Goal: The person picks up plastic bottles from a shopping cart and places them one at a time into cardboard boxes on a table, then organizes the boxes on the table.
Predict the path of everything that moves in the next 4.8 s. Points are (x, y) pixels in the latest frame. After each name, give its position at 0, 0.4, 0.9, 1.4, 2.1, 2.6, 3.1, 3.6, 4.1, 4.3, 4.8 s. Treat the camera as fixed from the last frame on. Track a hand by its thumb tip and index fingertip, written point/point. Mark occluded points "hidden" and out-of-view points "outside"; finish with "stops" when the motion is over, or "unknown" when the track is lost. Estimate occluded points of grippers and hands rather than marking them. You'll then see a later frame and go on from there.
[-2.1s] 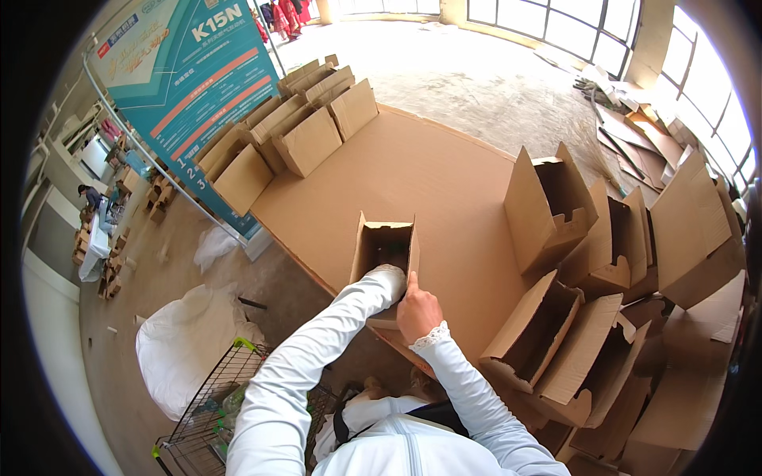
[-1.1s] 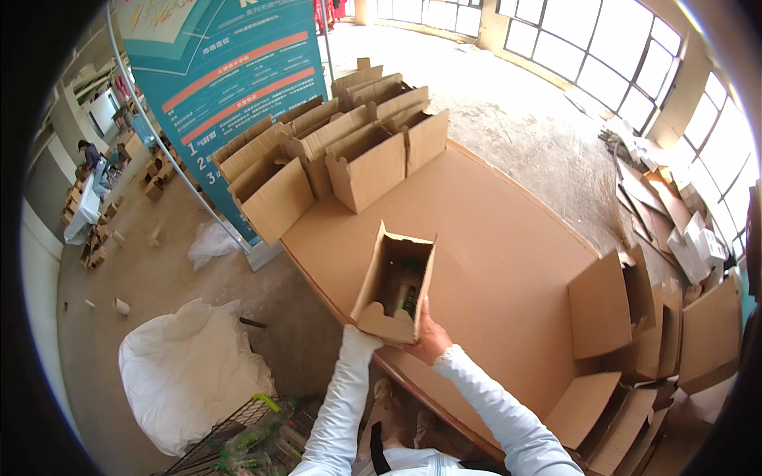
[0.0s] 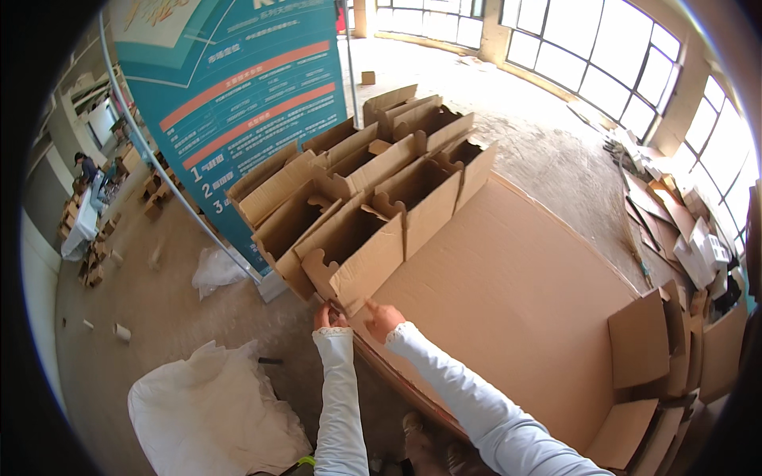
narrow open cardboard box: (626, 436) (626, 436) (630, 434) (579, 415) (556, 422) stops
left hand: (343, 314)/(328, 300) (442, 352)/(441, 338) (613, 454)/(632, 428) (560, 442)/(553, 440) (372, 300)/(360, 286) (61, 298)/(76, 266) unknown
right hand: (367, 325)/(368, 297) (464, 469)/(460, 451) outside/(638, 475) outside/(617, 461) outside outside (662, 331)/(670, 310) (679, 314)/(684, 299) (646, 401)/(644, 380) (650, 405)/(651, 384) (639, 417)/(644, 394)

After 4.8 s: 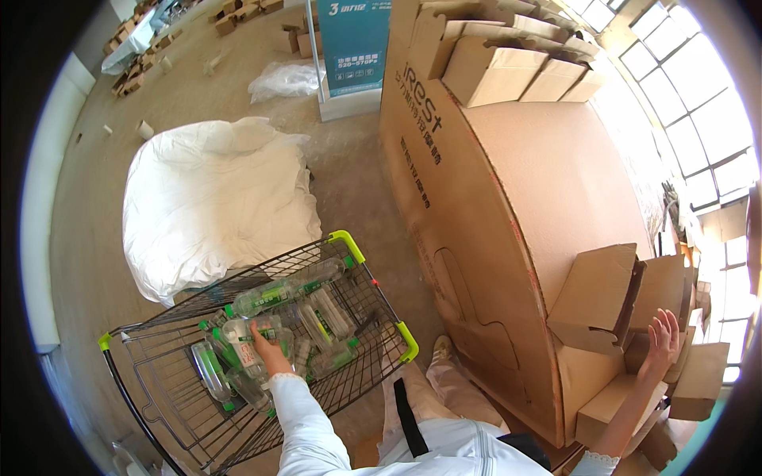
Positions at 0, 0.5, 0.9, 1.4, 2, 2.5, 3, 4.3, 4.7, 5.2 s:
narrow open cardboard box: (598, 297) (598, 297) (614, 295) (620, 295) (639, 297) (589, 271) (596, 147) (595, 101) stops
wide open cardboard box: (661, 292) (661, 292) (661, 292) (661, 292) (661, 292) (661, 292) (661, 292) (661, 292) (655, 297) (612, 297)
clear bottle with green label: (254, 328) (312, 314) (660, 340) (593, 284) (606, 298) (561, 274) (589, 159) hidden hidden hidden
left hand: (253, 319)/(255, 325) (307, 333)/(321, 287) (662, 332)/(646, 327) (608, 287)/(590, 269) (641, 273)/(649, 260) (534, 299)/(550, 265) (560, 153)/(567, 131) (674, 283)/(683, 275) (657, 294)/(659, 296) (601, 324)/(621, 319)
right hand: (664, 325)/(669, 310) (609, 311)/(631, 295) (611, 314)/(606, 316) (606, 315)/(604, 312) (615, 321)/(611, 310) (552, 314)/(587, 290) (567, 171)/(591, 177) (585, 305)/(584, 292) (609, 369)/(616, 355) (636, 324)/(644, 313)

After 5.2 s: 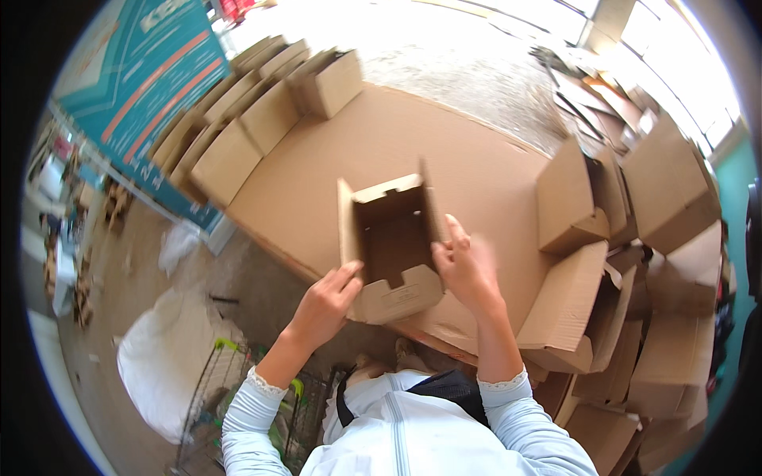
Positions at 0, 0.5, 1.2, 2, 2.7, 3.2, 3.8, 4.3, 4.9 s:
wide open cardboard box: (391, 246) (451, 228) (458, 225) (402, 253) (380, 261) (385, 250) (380, 252) (328, 166) (293, 120)
clear bottle with green label: hidden (262, 429) (272, 427) (300, 316) (377, 261) (396, 247) (387, 252) (341, 165) hidden
left hand: (349, 294)/(363, 275) (243, 407)/(241, 405) (288, 428)/(276, 436) (256, 338)/(298, 287) (398, 244)/(385, 235) (388, 281)/(385, 262) (357, 338)/(347, 301) (312, 226)/(303, 204) (281, 168)/(272, 160)
right hand: (441, 246)/(457, 222) (487, 231)/(492, 205) (493, 231)/(497, 203) (439, 271)/(449, 240) (411, 283)/(420, 248) (427, 273)/(435, 246) (403, 329)/(420, 277) (346, 234)/(364, 191) (309, 174)/(330, 145)

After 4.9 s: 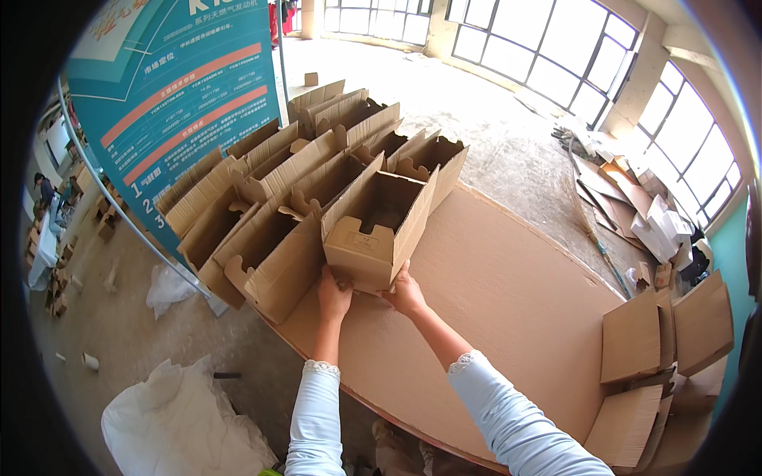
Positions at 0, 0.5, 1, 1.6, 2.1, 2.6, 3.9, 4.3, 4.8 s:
wide open cardboard box: (629, 426) (629, 426) (629, 426) (621, 421) (560, 423) (530, 395) (524, 398) (520, 403) (501, 424)
clear bottle with green label: outside outside outside outside outside outside outside outside (502, 424)
left hand: (348, 280)/(334, 265) (359, 319)/(340, 299) (570, 421)/(568, 405) (622, 440)/(642, 414) (566, 470)/(572, 445) outside outside outside (526, 413)/(505, 397)
right hand: (381, 292)/(410, 259) (395, 350)/(405, 314) outside/(543, 454) (639, 455)/(647, 443) (596, 445)/(600, 425) (583, 416)/(581, 408) (574, 419)/(576, 399) (565, 431)/(571, 403) (550, 453)/(556, 422)

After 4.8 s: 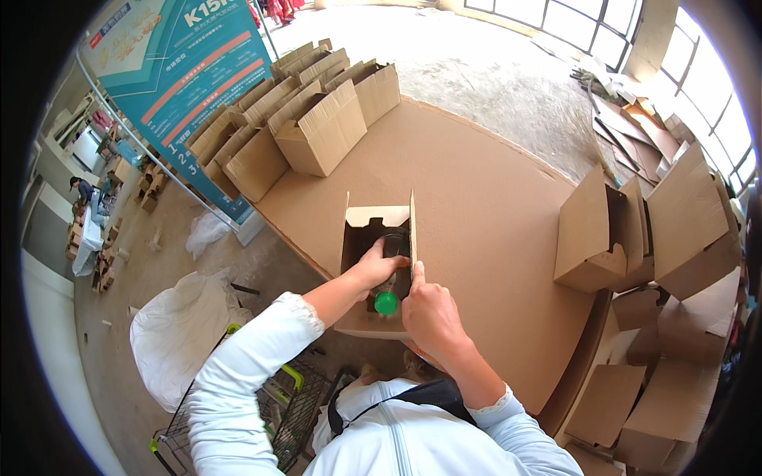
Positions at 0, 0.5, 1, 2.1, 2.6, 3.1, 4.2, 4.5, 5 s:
wide open cardboard box: (379, 264) (378, 263) (379, 266) (266, 183) stops
clear bottle with green label: (389, 271) (388, 273) (387, 274) (268, 185) hidden hidden hidden hidden hidden
left hand: (405, 258)/(394, 245) (407, 278)/(400, 269) (321, 330)/(308, 287) (251, 224)/(248, 202) (241, 234)/(237, 227) (194, 265)/(190, 262) (275, 429)/(274, 430) (235, 373)/(234, 367) (313, 299)/(320, 292)
right hand: (411, 298)/(423, 265) (406, 300)/(418, 269) (410, 346)/(426, 284) (277, 237)/(301, 201) (239, 308)/(238, 299) (235, 390)/(234, 388) (298, 366)/(298, 366) (351, 349)/(355, 347) (574, 312)/(594, 300)

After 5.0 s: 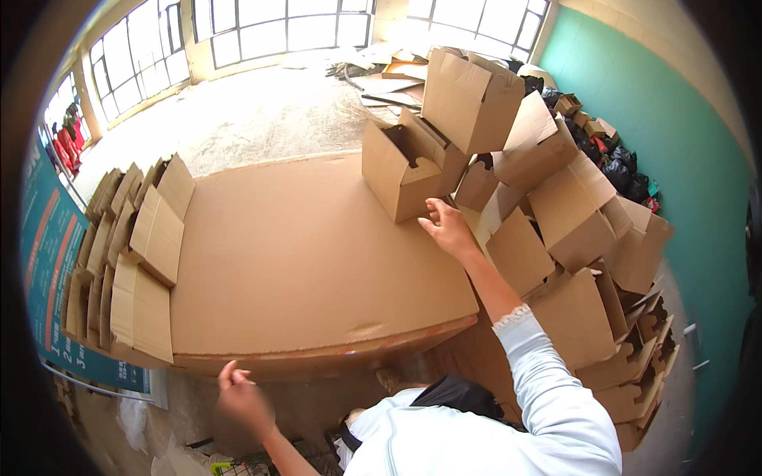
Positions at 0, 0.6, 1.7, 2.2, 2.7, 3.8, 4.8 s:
wide open cardboard box: (400, 167) (349, 197) (329, 267) (322, 255) (316, 272) (324, 248) (317, 271)
left hand: (234, 375)/(234, 365) (299, 351)/(296, 342) (268, 467)/(270, 466) outside outside outside outside
right hand: (418, 221)/(426, 203) (349, 236)/(352, 238) (341, 229)/(338, 217) (331, 226)/(320, 206) (323, 235)/(311, 218) (334, 220)/(321, 204) (328, 231)/(313, 212)

